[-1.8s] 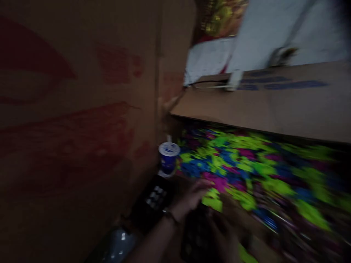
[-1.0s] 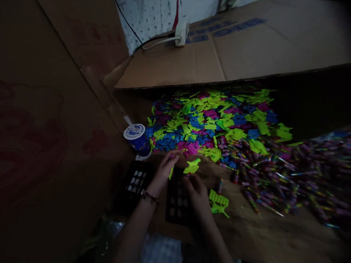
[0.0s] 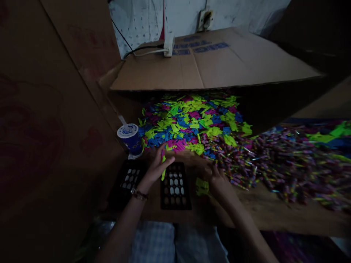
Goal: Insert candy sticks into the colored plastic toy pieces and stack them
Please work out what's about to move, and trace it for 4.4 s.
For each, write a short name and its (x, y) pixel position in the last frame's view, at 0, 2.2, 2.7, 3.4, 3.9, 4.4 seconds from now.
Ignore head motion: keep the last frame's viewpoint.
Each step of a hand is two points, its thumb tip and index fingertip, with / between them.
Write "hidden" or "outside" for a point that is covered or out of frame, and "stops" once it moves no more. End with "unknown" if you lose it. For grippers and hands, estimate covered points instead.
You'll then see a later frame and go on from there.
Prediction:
black perforated tray: (175, 186) hidden (160, 179) (155, 179) stops
pink toy piece: hidden hidden hidden (188, 148) (189, 165) (188, 174)
wrapped candy stick: hidden hidden hidden hidden (206, 166) (201, 176)
left hand: (171, 158)/(168, 145) (196, 171)/(219, 157) (177, 190)/(177, 174) (190, 149)/(189, 144) (200, 158)/(194, 153) (194, 169)/(190, 162)
right hand: (208, 181)/(196, 169) (222, 177)/(213, 168) (187, 151)/(183, 146) (208, 161)/(205, 161) (210, 166)/(205, 168) (202, 174)/(197, 174)

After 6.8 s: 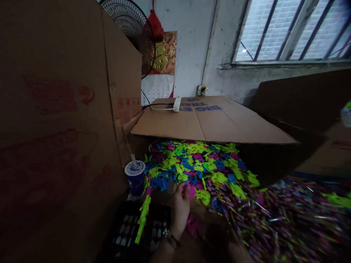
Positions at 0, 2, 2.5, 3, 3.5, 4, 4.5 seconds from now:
pink toy piece: (189, 191) (199, 235) (202, 229) stops
green toy piece: hidden (181, 203) (184, 201) (195, 221) (195, 220) (195, 232) (193, 233)
wrapped candy stick: hidden hidden hidden (208, 221) (213, 228) (212, 239) (209, 238)
left hand: (188, 186)/(188, 182) (200, 231)/(200, 216) (183, 204)/(183, 192) (201, 220)/(198, 213) (205, 228)/(202, 221) (205, 244)/(205, 240) (199, 239)/(199, 233)
right hand: (229, 243)/(215, 230) (213, 248)/(210, 258) (212, 214)/(209, 208) (212, 223)/(204, 221) (217, 229)/(211, 227) (215, 242)/(209, 245) (206, 247)/(206, 239)

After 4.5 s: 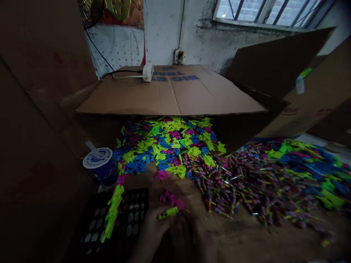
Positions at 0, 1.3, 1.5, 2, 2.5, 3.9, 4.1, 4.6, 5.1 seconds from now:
green toy piece: (168, 213) (172, 227) (171, 231) (172, 224) stops
wrapped candy stick: (184, 213) (190, 229) (189, 237) (190, 229) stops
pink toy piece: (162, 175) (162, 175) (162, 175) (164, 175) (171, 192) (170, 209) (171, 206) (169, 202) (169, 203)
wrapped candy stick: hidden hidden hidden hidden (189, 195) (184, 206) (185, 205) (186, 215) (186, 215)
left hand: (175, 216)/(175, 210) (181, 231)/(183, 228) (177, 234)/(179, 225) (166, 176)/(162, 167) (177, 197)/(173, 184) (177, 206)/(177, 197) (177, 202)/(176, 194) (167, 200)/(169, 192) (169, 172)/(166, 165)
right hand: (180, 223)/(181, 214) (191, 228)/(185, 227) (186, 225)/(184, 232) (213, 207)/(210, 198) (191, 198)/(185, 195) (184, 210)/(180, 210) (186, 207)/(183, 207) (215, 204)/(210, 198) (225, 214)/(215, 202)

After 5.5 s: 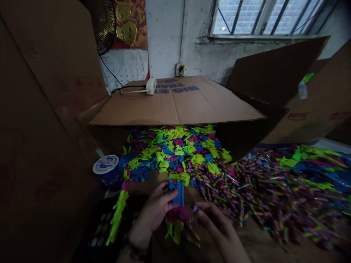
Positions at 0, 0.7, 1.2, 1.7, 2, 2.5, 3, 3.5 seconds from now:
blue toy piece: (177, 193) (153, 226) (160, 238) (167, 221) (172, 221) stops
wrapped candy stick: (196, 209) (184, 224) (185, 225) (185, 226) (188, 226) (192, 226) stops
blue toy piece: hidden hidden hidden hidden hidden hidden (163, 178) (174, 206)
left hand: (177, 189)/(175, 182) (173, 217)/(171, 200) (179, 249)/(175, 223) (176, 228)/(173, 220) (162, 189)/(159, 180) (145, 177)/(148, 171) (160, 179)/(163, 174) (179, 206)/(171, 183)
right hand: (199, 211)/(195, 208) (186, 218)/(187, 227) unknown

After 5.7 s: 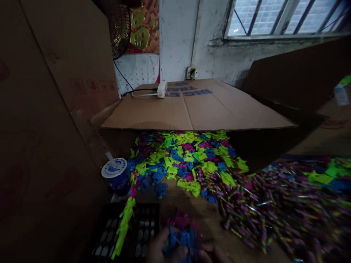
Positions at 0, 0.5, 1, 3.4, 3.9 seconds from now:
blue toy piece: (184, 240) (174, 249) stops
blue toy piece: (161, 190) (161, 190) (170, 187) (173, 202) hidden
left hand: (186, 243)/(183, 231) (166, 203)/(165, 192) (167, 186)/(169, 186) (153, 185)/(152, 177) (177, 203)/(174, 196)

